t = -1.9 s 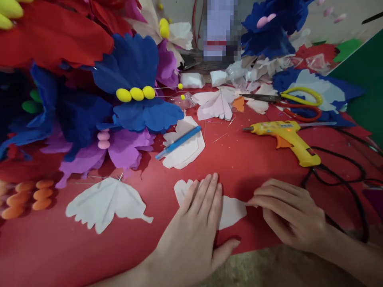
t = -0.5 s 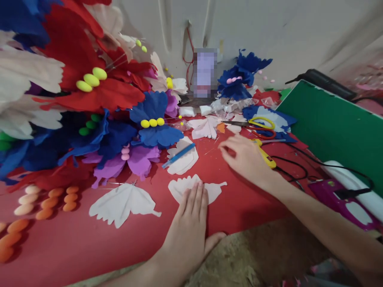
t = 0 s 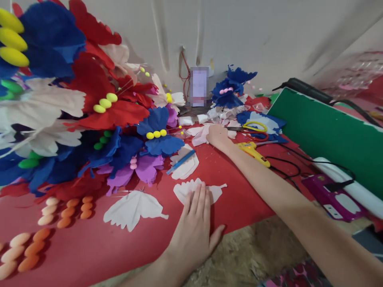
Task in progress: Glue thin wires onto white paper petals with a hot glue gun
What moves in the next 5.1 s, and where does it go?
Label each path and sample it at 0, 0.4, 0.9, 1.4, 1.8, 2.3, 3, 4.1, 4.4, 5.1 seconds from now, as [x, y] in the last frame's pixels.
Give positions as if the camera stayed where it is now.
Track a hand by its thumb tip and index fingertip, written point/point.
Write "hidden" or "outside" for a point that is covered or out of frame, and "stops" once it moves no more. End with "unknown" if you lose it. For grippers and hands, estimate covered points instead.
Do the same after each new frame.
white paper petal: [199, 191] [199, 191] [202, 202] [205, 210] stops
thin wire: hidden [209, 153] [212, 165] [202, 182] [196, 192] [195, 192] [195, 193] hidden hidden hidden
left hand: [225, 226]/[212, 193] [201, 220]/[212, 215] [208, 218]/[206, 206] [206, 218]/[206, 205] [204, 219]/[207, 205] [203, 220]/[207, 206] [202, 220]/[206, 205] [202, 217]/[206, 205] [202, 217]/[205, 206] [211, 187]/[210, 193]
right hand: [203, 134]/[208, 131] [214, 162]/[206, 159] [220, 179]/[212, 173] [217, 190]/[210, 187] [214, 194]/[208, 196] [212, 194]/[209, 196] [212, 193]/[207, 196] [219, 190]/[220, 194] [221, 191]/[221, 196] [215, 190]/[214, 195]

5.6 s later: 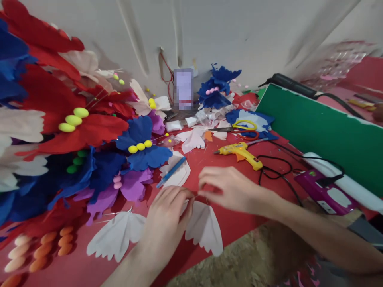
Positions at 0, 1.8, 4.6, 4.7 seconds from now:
scissors with yellow and red handles: [235, 129] [216, 177] hidden [229, 133]
left hand: [189, 199]/[194, 204] [185, 155]/[184, 161] [184, 186]/[186, 195] [184, 188]/[185, 196]
right hand: [203, 179]/[205, 180] [212, 187]/[212, 193] unknown

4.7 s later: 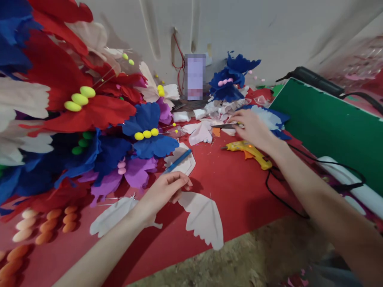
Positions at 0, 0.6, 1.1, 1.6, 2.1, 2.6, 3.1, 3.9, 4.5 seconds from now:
white paper petal: [202, 214] [202, 214] [202, 214] [202, 214] [202, 214] [208, 224] [206, 218] [200, 202] [199, 201]
thin wire: hidden hidden [207, 175] [202, 178] [199, 187] [205, 184] [203, 181] [218, 171] hidden
left hand: [189, 180]/[190, 189] [196, 189]/[200, 194] [187, 206]/[195, 193] [189, 207]/[190, 202] [193, 199]/[196, 200] [200, 211]/[205, 212] [203, 206]/[209, 212] [200, 199]/[199, 202] [197, 202]/[197, 206]

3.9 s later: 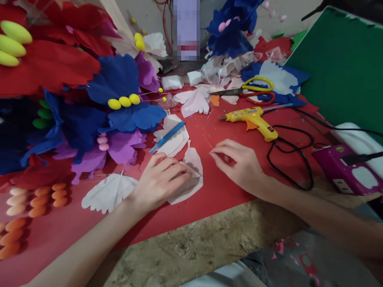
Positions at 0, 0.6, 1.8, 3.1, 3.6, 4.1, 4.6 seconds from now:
thin wire: [211, 144] hidden [199, 166] [200, 167] stops
left hand: [188, 175]/[189, 178] [185, 178]/[186, 182] [187, 180]/[187, 183] [189, 183]/[188, 182] [187, 180]/[188, 182] stops
right hand: [212, 156]/[210, 157] [206, 173]/[196, 162] [186, 194]/[203, 157] [193, 188]/[204, 157] [198, 189]/[203, 152] [198, 188]/[202, 148] [201, 191]/[201, 149]

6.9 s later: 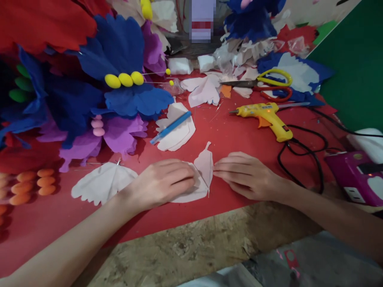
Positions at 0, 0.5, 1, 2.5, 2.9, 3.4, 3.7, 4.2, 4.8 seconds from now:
yellow hot glue gun: [265, 116] [265, 116] [265, 116] [265, 116] [267, 111] [266, 115] [246, 139] [237, 147] [237, 147]
left hand: [193, 183]/[193, 185] [194, 182]/[196, 183] [195, 183]/[198, 183] [213, 196]/[206, 165] [211, 195]/[206, 165] [213, 196]/[206, 159] [214, 196]/[207, 161] [213, 196]/[205, 159] [213, 196]/[205, 155]
right hand: [227, 180]/[215, 177] [225, 182]/[210, 175] [226, 182]/[209, 183] [279, 121]/[278, 109] [271, 126]/[273, 117] [264, 138]/[272, 116] [243, 159]/[252, 132] [246, 158]/[246, 139] [245, 156]/[247, 143]

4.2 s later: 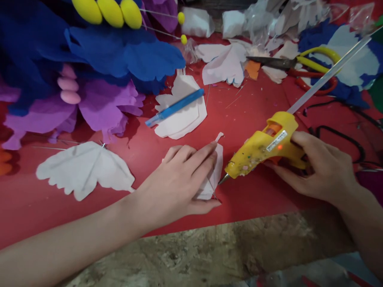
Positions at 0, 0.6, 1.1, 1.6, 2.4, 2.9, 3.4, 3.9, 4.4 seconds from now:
yellow hot glue gun: [267, 146] [265, 147] [269, 142] [273, 135] [278, 128] [263, 151] [266, 146] [268, 139] [268, 134]
left hand: [218, 201]/[214, 155] [218, 201]/[215, 150] [218, 202]/[215, 150] [216, 200]/[209, 165] [216, 201]/[207, 170] [216, 201]/[208, 167] [217, 200]/[208, 167] [219, 201]/[209, 168] [217, 201]/[207, 171]
right hand: [270, 161]/[276, 136] [267, 158]/[276, 142] [268, 155]/[279, 135] [269, 148]/[279, 131] [263, 149]/[285, 128] [257, 164]/[277, 137] [255, 162]/[277, 142] [255, 157]/[283, 137] [254, 154]/[280, 128]

